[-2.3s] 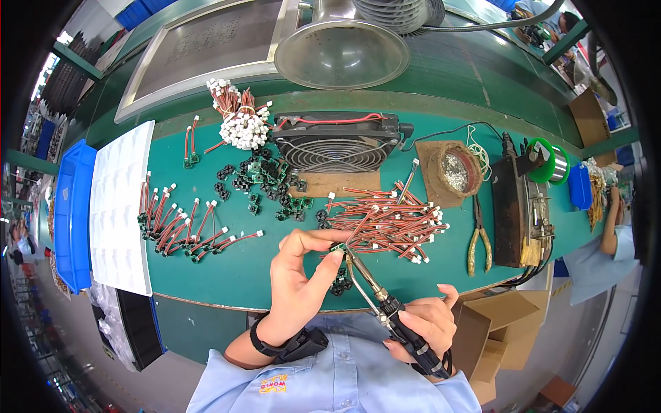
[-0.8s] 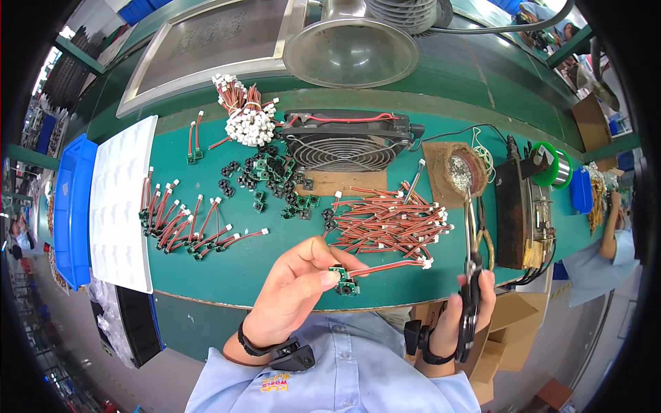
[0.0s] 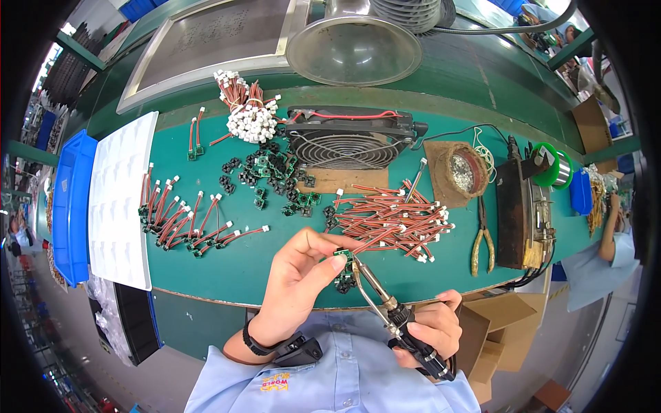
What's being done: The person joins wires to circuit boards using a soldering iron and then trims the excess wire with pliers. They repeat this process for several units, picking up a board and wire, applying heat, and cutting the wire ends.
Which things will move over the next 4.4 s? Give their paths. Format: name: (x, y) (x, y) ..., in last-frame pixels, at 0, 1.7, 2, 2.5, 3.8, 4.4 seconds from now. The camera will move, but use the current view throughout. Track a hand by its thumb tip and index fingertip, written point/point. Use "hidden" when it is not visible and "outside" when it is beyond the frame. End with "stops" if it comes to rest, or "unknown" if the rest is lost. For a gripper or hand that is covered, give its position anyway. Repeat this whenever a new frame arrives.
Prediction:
black soldering iron with solder feed tube: (401, 320) (482, 267) (408, 326) (404, 323) (410, 336) (406, 331)
left hand: (343, 258)/(333, 256) (333, 264)/(329, 258) (338, 262)/(330, 256) (341, 263)/(331, 258) (336, 270)/(331, 263) (339, 270)/(332, 263)
right hand: (388, 346)/(406, 327) (457, 273)/(484, 253) (400, 360)/(417, 330) (396, 356)/(412, 329) (404, 372)/(418, 344) (398, 365)/(411, 338)

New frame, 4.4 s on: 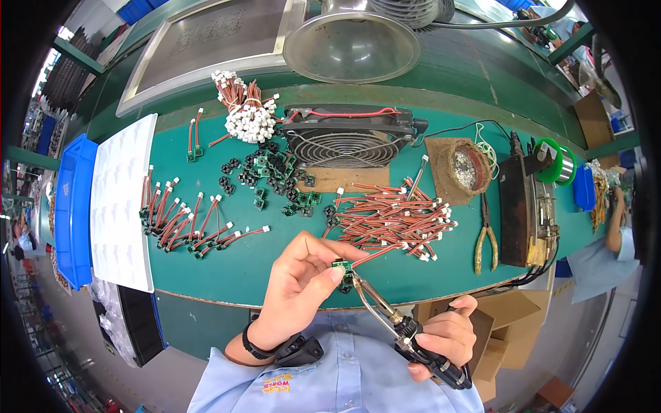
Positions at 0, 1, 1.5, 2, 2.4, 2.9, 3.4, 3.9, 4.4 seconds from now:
black soldering iron with solder feed tube: (408, 331) (461, 236) (451, 222) (419, 260) (404, 279) (424, 243) (407, 245) (393, 251) (389, 251)
small green circuit board with red wire: (342, 267) (307, 270) (314, 269) (371, 313) (375, 317) (362, 285) (353, 291) (341, 292) (341, 293)
red wire with white connector: hidden hidden hidden hidden hidden (390, 294) (379, 286) (369, 293) (367, 294)
left hand: (339, 270)/(332, 263) (301, 268)/(294, 262) (309, 272)/(303, 266) (365, 323)/(370, 312) (370, 319)/(369, 309) (356, 285)/(359, 267) (345, 286)/(355, 270) (332, 288)/(343, 272) (331, 289)/(342, 271)
right hand: (400, 365)/(413, 339) (439, 260)/(448, 247) (427, 252)/(431, 240) (398, 309)/(405, 292) (397, 309)/(395, 300) (386, 294)/(418, 275) (373, 308)/(404, 280) (360, 315)/(393, 291) (361, 315)/(389, 290)

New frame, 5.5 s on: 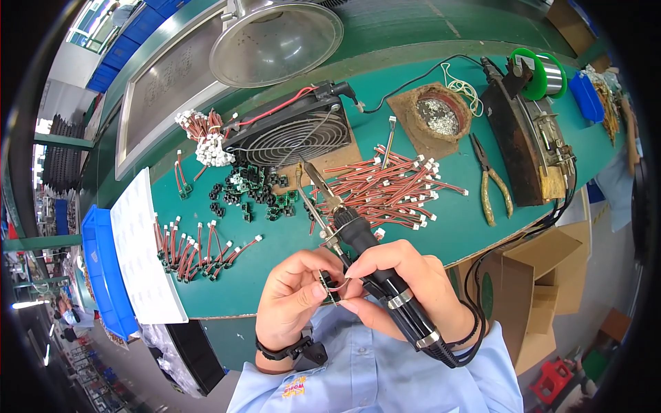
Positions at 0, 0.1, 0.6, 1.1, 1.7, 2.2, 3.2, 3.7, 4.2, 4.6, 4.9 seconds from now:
black soldering iron with solder feed tube: (354, 229) (357, 227) (366, 216) (425, 192) (397, 298) (398, 297) (400, 298) (401, 297) (403, 298) (405, 301) (498, 219)
small green circuit board with red wire: (328, 286) (331, 285) (335, 281) (324, 261) (305, 238) (314, 239) (316, 240) (317, 240) (318, 242) (314, 244) (293, 255)
red wire with white connector: (344, 282) (348, 281) (355, 269) (380, 248) (340, 216) (347, 216) (349, 215) (350, 215) (350, 215) (345, 216) (344, 235)
left hand: (319, 288)/(331, 266) (320, 292)/(331, 270) (328, 282)/(332, 269) (319, 262)/(321, 254) (307, 241)/(302, 235) (314, 245)/(306, 243) unknown
right hand: (349, 303)/(359, 266) (351, 302)/(360, 264) (358, 295)/(370, 256) (375, 270)/(404, 223) (395, 325)/(394, 307) (394, 328)/(398, 303) (396, 331)/(402, 304) (399, 327)/(400, 306) (399, 331)/(405, 304) (402, 332)/(407, 307) (468, 238)/(494, 204)

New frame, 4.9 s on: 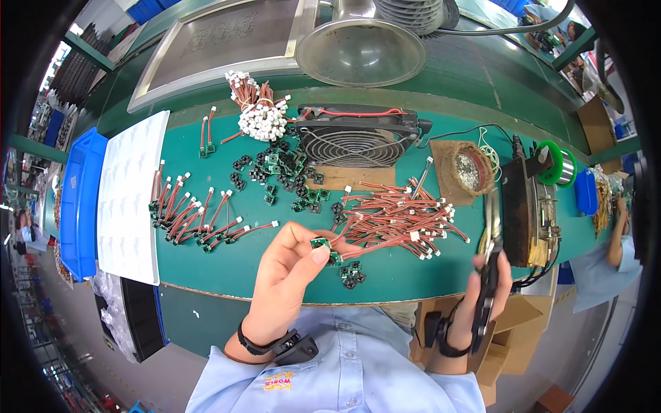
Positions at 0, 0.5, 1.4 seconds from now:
black soldering iron with solder feed tube: (491, 266) (475, 239) (400, 321)
small green circuit board with red wire: (325, 250) (328, 268) (325, 246)
red wire with white connector: (380, 245) (389, 273) (372, 225)
left hand: (324, 249)/(319, 250) (323, 267)/(321, 264) (323, 248)/(317, 250)
right hand: (462, 275)/(490, 253) (457, 257)/(479, 236) (383, 352)/(405, 329)

